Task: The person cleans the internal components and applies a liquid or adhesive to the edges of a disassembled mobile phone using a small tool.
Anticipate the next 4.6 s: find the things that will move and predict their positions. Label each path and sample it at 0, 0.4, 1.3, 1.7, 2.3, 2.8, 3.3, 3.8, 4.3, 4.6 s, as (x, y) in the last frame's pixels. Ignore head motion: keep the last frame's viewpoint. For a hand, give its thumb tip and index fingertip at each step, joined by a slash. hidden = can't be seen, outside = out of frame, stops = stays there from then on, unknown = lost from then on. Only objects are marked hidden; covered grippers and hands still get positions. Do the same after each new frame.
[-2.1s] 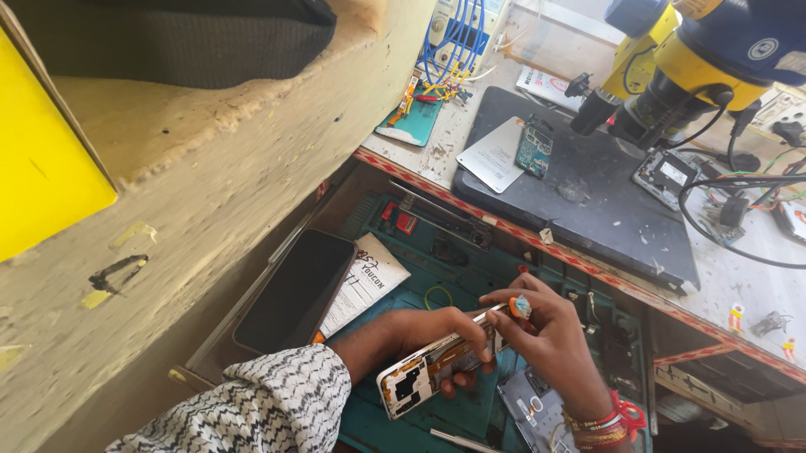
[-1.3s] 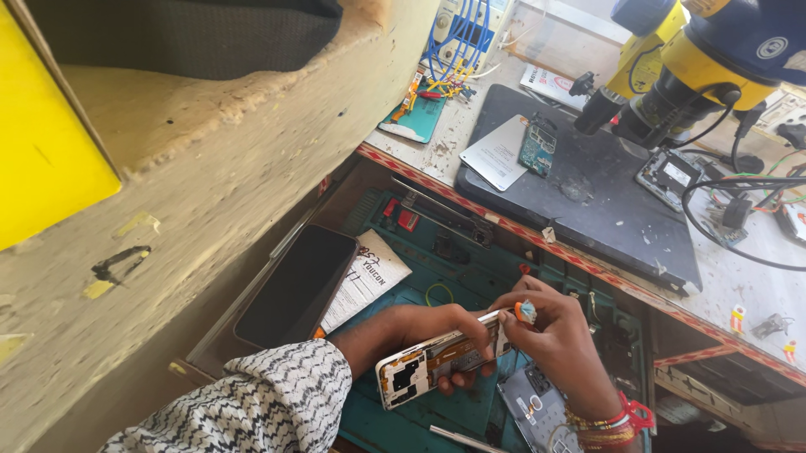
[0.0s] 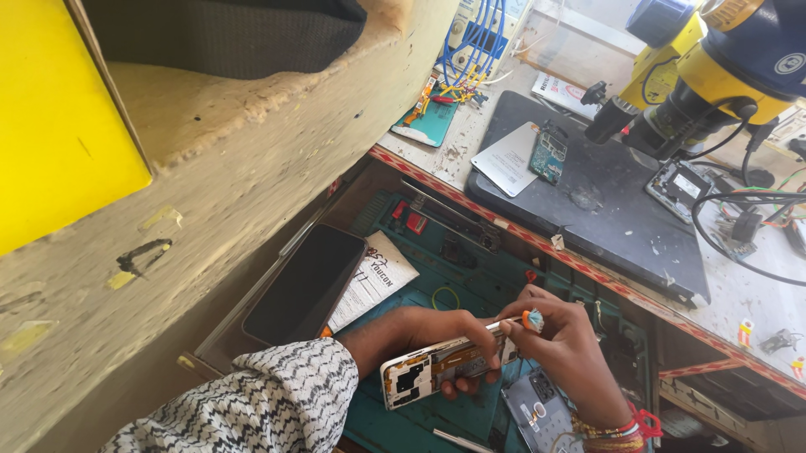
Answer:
orange and blue screwdriver: (531, 321) (530, 319) (536, 315) (539, 324) (577, 313) (540, 333) (563, 333) (547, 339) stops
left hand: (492, 361)/(501, 363) (495, 357)/(499, 367) (493, 353)/(501, 366) (491, 351)/(495, 366) (488, 358)/(517, 358) (490, 355)/(498, 367) (490, 362)/(512, 363) (486, 366)/(501, 371) (481, 370)/(505, 368) (481, 369)/(507, 364)
right hand: (503, 325)/(497, 326) (499, 324)/(491, 322) (509, 312)/(500, 313) (499, 325)/(497, 309) (541, 295)/(536, 298) (509, 320)/(509, 308) (518, 321)/(514, 299) (513, 330)/(502, 332) (509, 333)/(500, 334) (507, 336)/(497, 335)

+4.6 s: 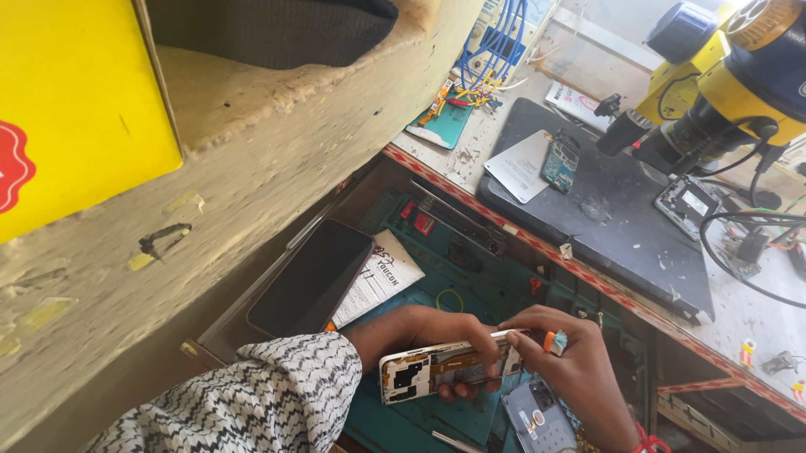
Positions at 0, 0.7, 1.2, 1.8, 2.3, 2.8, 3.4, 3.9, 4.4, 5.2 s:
disassembled white phone: (450, 367) (453, 364) (478, 349) (502, 353) (494, 355) (451, 335) (449, 348) (445, 350) (444, 364) (441, 369)
orange and blue screwdriver: (554, 342) (559, 336) (594, 312) (616, 295) (566, 304) (592, 386) (645, 396) stops
silver precision knife: (460, 443) (460, 443) hidden hidden hidden hidden (651, 343) (602, 331) (598, 353) (574, 332)
left hand: (489, 369)/(513, 365) (489, 369)/(512, 373) (493, 342)/(538, 301) (489, 359)/(537, 339) (493, 354)/(535, 338) (486, 309)/(513, 308) (482, 338)/(519, 368) (479, 340)/(513, 376) (477, 351)/(502, 384) (473, 354)/(482, 394)
right hand: (516, 337)/(506, 336) (530, 329)/(517, 320) (560, 316)/(578, 297) (544, 307)/(556, 305) (518, 315)/(531, 309) (550, 346)/(558, 335) (604, 322)/(590, 312) (570, 317)/(558, 309) (565, 332)/(553, 325) (549, 318)/(535, 316)

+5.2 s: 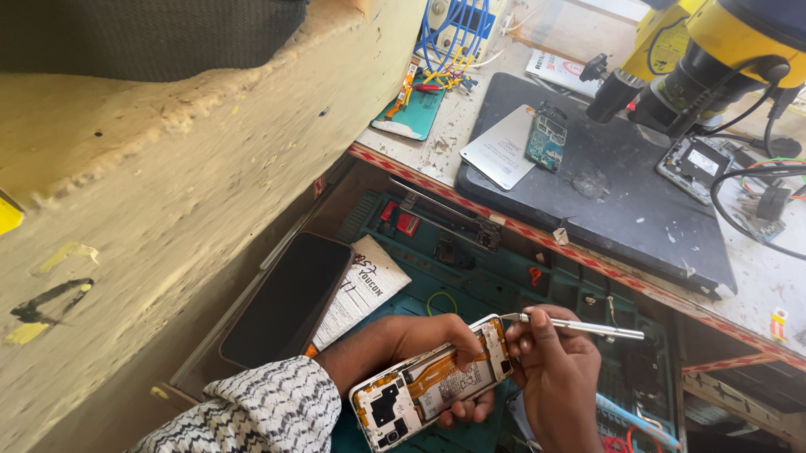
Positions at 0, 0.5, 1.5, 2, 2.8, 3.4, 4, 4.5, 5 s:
silver precision knife: (574, 325) (562, 310) (588, 335) (576, 327) (559, 318) (583, 324) (578, 326) (567, 318) (561, 315)
right hand: (543, 315)/(528, 313) (546, 307)/(529, 311) (557, 323)/(543, 321) (546, 315)/(528, 314) (545, 310)/(525, 315) (559, 314)/(540, 317) (537, 317)/(523, 315) (529, 311)/(517, 313) (527, 310)/(514, 314)

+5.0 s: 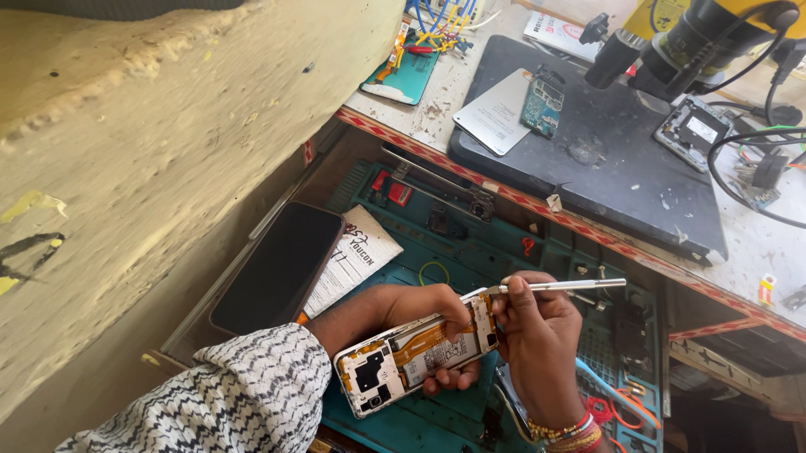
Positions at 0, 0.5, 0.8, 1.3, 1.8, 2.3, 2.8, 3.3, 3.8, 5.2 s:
silver precision knife: (557, 286) (550, 282) (561, 290) (570, 297) (561, 294) (552, 288) (543, 282) (567, 280) (515, 307) (588, 335)
left hand: (455, 335)/(474, 366) (463, 334)/(466, 375) (458, 338)/(464, 379) (458, 336)/(470, 374) (455, 337)/(472, 371) (457, 334)/(473, 371) (456, 336)/(480, 373) (458, 339)/(490, 374) (459, 339)/(497, 371) (459, 340)/(498, 369)
right hand: (522, 281)/(508, 285) (523, 280)/(508, 287) (539, 285)/(519, 289) (539, 290)/(522, 288) (526, 288)/(513, 288) (520, 283)/(506, 286) (530, 281)/(512, 290) (554, 286)/(537, 304) (483, 315)/(478, 294) (602, 292)/(523, 302)

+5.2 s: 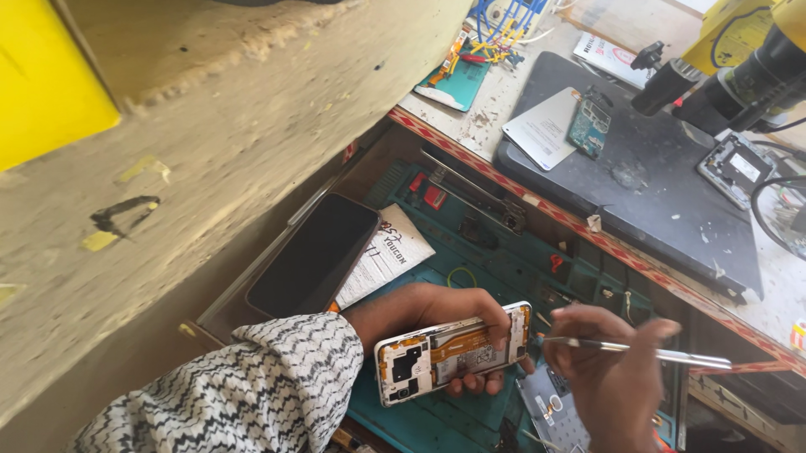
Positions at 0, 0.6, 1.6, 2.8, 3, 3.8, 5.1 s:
silver precision knife: (636, 351) (616, 322) (619, 340) (612, 339) (614, 339) (606, 342) (615, 339)
left hand: (497, 343)/(531, 376) (498, 344)/(527, 382) (500, 339)/(528, 378) (500, 337)/(518, 372) (501, 337)/(514, 373) (500, 337)/(522, 376) (499, 339)/(533, 380)
right hand: (654, 311)/(569, 312) (557, 310)/(543, 313) (552, 317)/(548, 312) stops

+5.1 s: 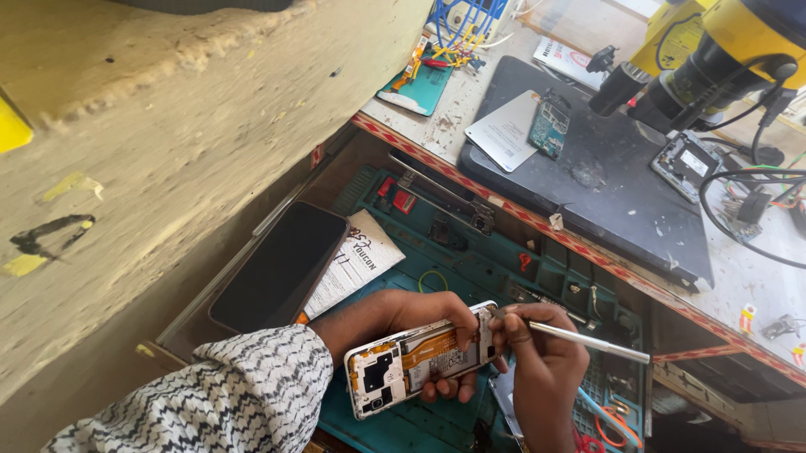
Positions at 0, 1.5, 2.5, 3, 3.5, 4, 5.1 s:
silver precision knife: (574, 336) (552, 373) (564, 362) (554, 368) (561, 356) (569, 360) (570, 347)
left hand: (466, 341)/(501, 380) (469, 338)/(479, 376) (467, 340)/(490, 377) (467, 340)/(481, 373) (466, 340)/(495, 375) (464, 340)/(492, 378) (462, 338)/(484, 373)
right hand: (511, 317)/(507, 315) (493, 330)/(500, 326) (501, 328)/(508, 323) (497, 330)/(503, 327) (502, 326)/(503, 323) (505, 325)/(509, 323) (520, 316)/(517, 313)

